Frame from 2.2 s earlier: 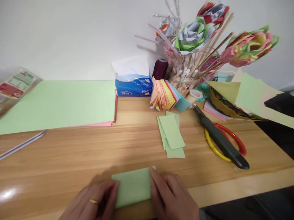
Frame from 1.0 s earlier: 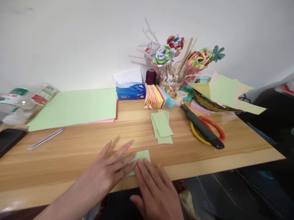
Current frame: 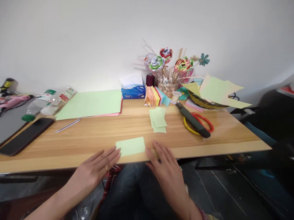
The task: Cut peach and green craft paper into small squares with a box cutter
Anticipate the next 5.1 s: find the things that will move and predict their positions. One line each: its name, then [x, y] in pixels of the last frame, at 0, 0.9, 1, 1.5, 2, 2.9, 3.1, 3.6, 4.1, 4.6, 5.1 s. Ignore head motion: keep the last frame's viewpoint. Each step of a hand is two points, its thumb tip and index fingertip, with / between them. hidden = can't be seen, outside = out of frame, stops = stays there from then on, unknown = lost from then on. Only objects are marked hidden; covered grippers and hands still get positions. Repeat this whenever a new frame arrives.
small folded green paper: [130, 147] [121, 147] [122, 145] [126, 133] stops
dark green box cutter: [193, 121] [190, 116] [188, 116] [188, 110] [147, 158] [145, 155] [146, 155] [146, 151] [143, 147] [141, 143] [138, 133]
left hand: [107, 167]/[121, 156] [111, 169]/[118, 162] [117, 164]/[125, 157] [128, 134]/[131, 124] [129, 134]/[133, 125] [130, 135]/[132, 122] stops
right hand: [149, 161]/[145, 150] [192, 123]/[196, 115] [191, 122]/[195, 115] [193, 124]/[192, 113] [158, 172]/[149, 158] [156, 167]/[146, 153] [158, 167]/[147, 153] [155, 163]/[146, 149] [152, 160]/[144, 145] [150, 154]/[142, 140] [147, 144]/[141, 132]

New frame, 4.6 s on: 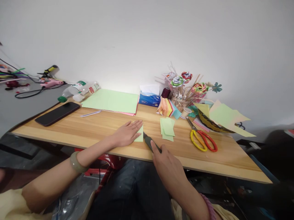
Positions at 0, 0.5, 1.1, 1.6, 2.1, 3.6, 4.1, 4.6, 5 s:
small folded green paper: [139, 133] [139, 133] [141, 133] [139, 130] [136, 134] [166, 125] [162, 121] hidden hidden
dark green box cutter: [151, 144] [150, 135] [149, 132] [176, 130] [201, 134] [208, 143] stops
pile of small green paper pieces: [168, 129] [168, 129] [168, 129] [168, 129] [168, 129] [167, 133] [164, 129] [161, 126] [157, 129]
right hand: [158, 155]/[152, 142] [156, 147]/[151, 135] [154, 141]/[150, 131] [180, 141]/[179, 131] [204, 140]/[207, 136] [164, 124]/[165, 121] [162, 126]/[164, 123] stops

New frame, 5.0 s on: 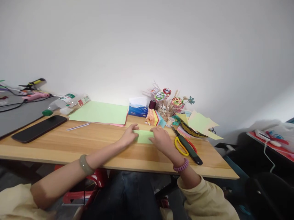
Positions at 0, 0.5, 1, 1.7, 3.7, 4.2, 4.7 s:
pile of small green paper pieces: [145, 137] [149, 140] [147, 141] [148, 132] [148, 118] stops
left hand: [137, 135]/[138, 124] [145, 137]/[144, 129] [147, 135]/[146, 132] [147, 127]/[146, 124] [123, 124]/[124, 118] [117, 124]/[120, 121] [116, 125]/[121, 121]

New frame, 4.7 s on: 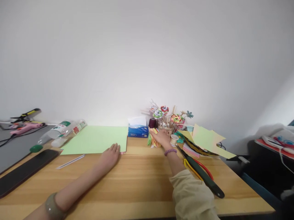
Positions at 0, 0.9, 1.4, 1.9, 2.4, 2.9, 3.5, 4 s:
pile of small green paper pieces: [150, 141] [158, 138] [158, 139] [158, 147] [142, 155] [143, 159] [146, 158] [148, 173]
stack of multicolored paper squares: [156, 138] [160, 140] [161, 143] [162, 149] [146, 150] [144, 146] [145, 144] [146, 147]
left hand: [114, 153]/[119, 147] [114, 153]/[120, 146] [151, 137]/[151, 135] unknown
right hand: [154, 133]/[157, 131] [157, 135]/[159, 135] [158, 137]/[156, 136] [162, 134]/[161, 133] [147, 158]/[149, 143] [147, 159]/[150, 137] [148, 160]/[150, 138] [152, 160]/[150, 149]

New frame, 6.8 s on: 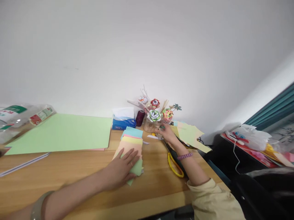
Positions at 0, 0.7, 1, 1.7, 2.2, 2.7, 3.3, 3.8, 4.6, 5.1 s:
pile of small green paper pieces: [136, 169] [136, 169] [136, 169] [136, 169] [136, 169] [133, 162] [126, 166] [138, 148] stops
stack of multicolored paper squares: [131, 143] [131, 143] [131, 143] [131, 143] [131, 143] [131, 143] [129, 143] [139, 134] stops
large green paper sheet: [69, 132] [69, 132] [69, 132] [69, 132] [69, 132] [69, 132] [69, 132] [68, 135] [56, 144] [90, 215]

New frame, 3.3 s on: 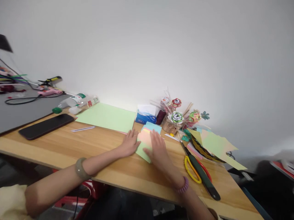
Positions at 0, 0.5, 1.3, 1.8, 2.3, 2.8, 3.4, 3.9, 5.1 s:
pile of small green paper pieces: [144, 152] [156, 142] stops
stack of multicolored paper squares: [148, 135] [158, 131] stops
large green paper sheet: [110, 117] [108, 117] [102, 119] [120, 167] [118, 164] [122, 159] [128, 151] [128, 156] [130, 154]
left hand: [140, 140]/[139, 130] [125, 134]/[126, 126] [122, 126]/[126, 126] [125, 203]/[133, 197] [133, 164]/[120, 175] [126, 154]/[132, 152] [135, 147]/[140, 148] [135, 148]/[138, 150] [133, 148]/[138, 147]
right hand: [146, 146]/[150, 132] [148, 145]/[148, 135] [153, 148]/[155, 135] [151, 182]/[141, 171] [154, 180]/[149, 164] [154, 171]/[147, 164] [159, 167]/[153, 160] [161, 173]/[153, 163] [162, 176]/[153, 164]

